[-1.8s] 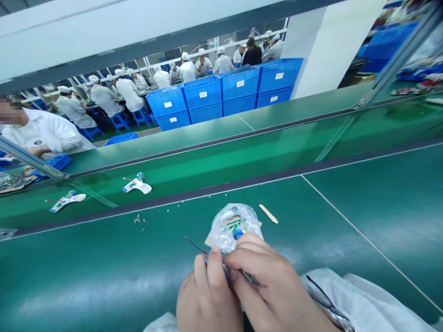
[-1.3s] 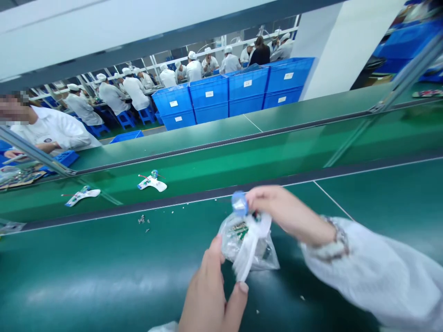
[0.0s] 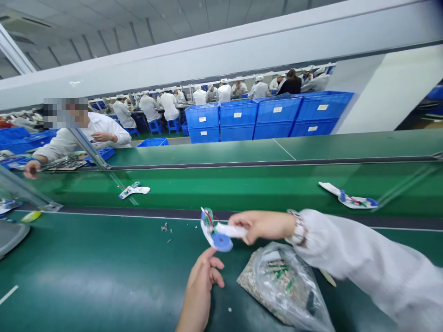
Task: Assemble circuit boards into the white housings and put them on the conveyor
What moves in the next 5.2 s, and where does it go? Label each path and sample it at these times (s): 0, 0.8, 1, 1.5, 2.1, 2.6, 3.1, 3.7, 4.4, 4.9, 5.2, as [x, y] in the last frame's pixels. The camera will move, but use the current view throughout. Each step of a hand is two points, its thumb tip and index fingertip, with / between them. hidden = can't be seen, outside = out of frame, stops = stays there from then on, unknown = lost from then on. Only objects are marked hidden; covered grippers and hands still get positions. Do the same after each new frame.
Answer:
white housing with circuit board: [220, 232] hidden hidden hidden hidden outside hidden hidden outside outside outside
left hand: [208, 253]/[222, 253] outside/[276, 318] outside outside [265, 326]/[252, 288] [272, 322]/[253, 284] outside/[315, 329] outside outside/[281, 308] outside/[287, 325] outside/[279, 297]
right hand: [232, 244]/[230, 237] outside/[315, 327] outside [318, 318]/[295, 300] outside [324, 327]/outside outside outside outside outside outside

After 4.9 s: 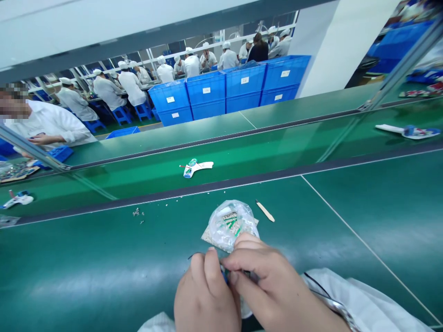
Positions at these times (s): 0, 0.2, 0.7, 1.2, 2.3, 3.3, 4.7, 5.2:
white housing with circuit board: [232, 279] [235, 268] [376, 126] stops
white housing with circuit board: [197, 168] [197, 168] [197, 168] [204, 155] [246, 299] [241, 301] [229, 286] [229, 285]
left hand: [218, 270]/[215, 254] [222, 263]/[217, 238] [229, 253]/[230, 239] unknown
right hand: [234, 268]/[238, 294] [232, 261]/[227, 273] [246, 143]/[247, 141] [216, 176]/[216, 173] [252, 244]/[242, 239] [241, 282]/[253, 311] [244, 271]/[250, 306] [240, 273]/[252, 312]

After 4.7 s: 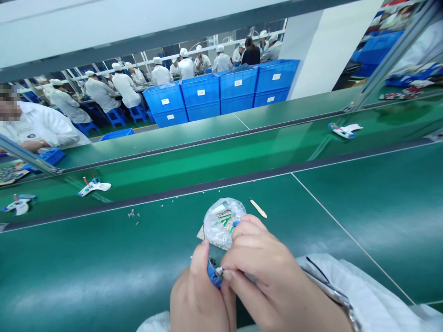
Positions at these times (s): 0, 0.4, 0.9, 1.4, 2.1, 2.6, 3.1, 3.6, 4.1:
white housing with circuit board: [219, 272] [220, 273] [225, 259] [261, 155] hidden hidden [333, 115] stops
white housing with circuit board: [94, 187] [94, 187] [94, 187] [94, 187] [95, 176] outside [179, 309] [243, 248] [234, 223]
left hand: [217, 267]/[204, 241] [209, 268]/[204, 244] [223, 253]/[214, 226] [198, 243]/[198, 233] unknown
right hand: [234, 260]/[240, 291] [231, 262]/[241, 297] [223, 249]/[225, 265] [257, 144]/[256, 147] [135, 186]/[138, 181] [157, 202]/[153, 203] [209, 288]/[209, 271] [256, 274]/[231, 271] [248, 250]/[231, 262]

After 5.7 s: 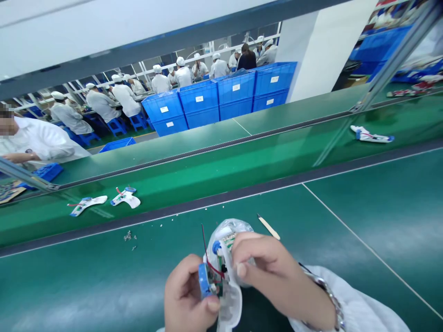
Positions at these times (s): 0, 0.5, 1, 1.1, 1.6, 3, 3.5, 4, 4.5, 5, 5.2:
white housing with circuit board: [223, 281] [223, 288] [219, 270] [218, 273] [219, 286] [256, 150] stops
white housing with circuit board: [125, 197] [125, 197] [125, 197] [125, 197] [125, 197] [125, 197] [180, 190] [214, 265] [210, 270] [203, 272] [208, 279]
left hand: [220, 305]/[214, 284] [235, 313]/[221, 278] [211, 268]/[201, 243] [215, 274]/[205, 245] [222, 296]/[215, 254] [228, 280]/[228, 248] [195, 242]/[197, 237] [204, 268]/[208, 264] [203, 285]/[196, 260] [216, 285]/[211, 265] [211, 288]/[206, 264]
right hand: [232, 259]/[240, 278] [216, 280]/[223, 294] [222, 253]/[231, 278] [220, 260]/[238, 284] [236, 280]/[264, 286] [222, 170]/[224, 168] [197, 202]/[202, 204] [260, 275]/[242, 309] [254, 288]/[238, 325] [207, 277]/[219, 285] [216, 257]/[224, 273]

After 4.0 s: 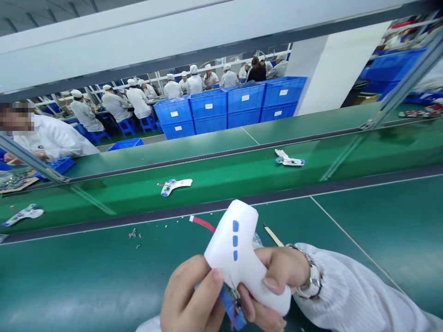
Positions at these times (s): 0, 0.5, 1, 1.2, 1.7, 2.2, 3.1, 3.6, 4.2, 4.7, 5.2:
white housing with circuit board: [239, 256] [230, 263] [225, 263] [229, 268] [235, 266] [240, 269] [240, 261] [232, 273] [237, 178] [263, 157] [263, 157]
white housing with circuit board: [176, 185] [176, 185] [176, 185] [176, 185] [176, 185] [176, 185] [176, 185] [176, 185] [176, 185] [274, 161] [277, 186]
left hand: [211, 270]/[216, 265] [212, 284]/[206, 260] [226, 285]/[219, 267] [222, 287]/[215, 265] [213, 286]/[209, 256] [206, 277]/[209, 252] [228, 281]/[215, 244] [229, 280]/[219, 256] [222, 256]/[205, 225] unknown
right hand: [269, 280]/[248, 314] [263, 293]/[243, 331] [217, 277]/[229, 286] [226, 258]/[233, 274] [218, 265]/[223, 277] [225, 274]/[227, 284] [233, 260]/[241, 284] [236, 275]/[251, 294] [233, 167]/[232, 169] [271, 165]/[273, 162] [267, 198]/[268, 200]

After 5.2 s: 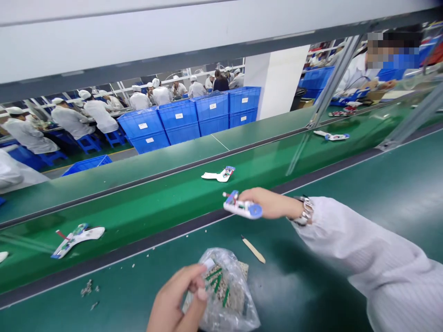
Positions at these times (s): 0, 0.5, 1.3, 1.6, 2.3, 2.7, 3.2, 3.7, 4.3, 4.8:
white housing with circuit board: [242, 206] outside outside outside outside outside outside outside [230, 247] [254, 170]
white housing with circuit board: [78, 239] [78, 239] [78, 239] [78, 239] [78, 239] [78, 239] [78, 239] [78, 239] [78, 239] [197, 196]
left hand: [207, 275]/[210, 263] [211, 303]/[214, 275] [197, 329]/[178, 304] outside/[164, 308] outside/[165, 303] outside/[171, 306] outside/[180, 311] outside/[184, 305] [206, 313]/[180, 268] [214, 318]/[219, 288]
right hand: [240, 212]/[242, 212] [238, 320]/[249, 309] [191, 324]/outside [213, 275]/[236, 289] [192, 309]/[199, 321] [197, 320]/outside [206, 326]/outside outside [226, 210]/[229, 222] [207, 191]/[208, 186]

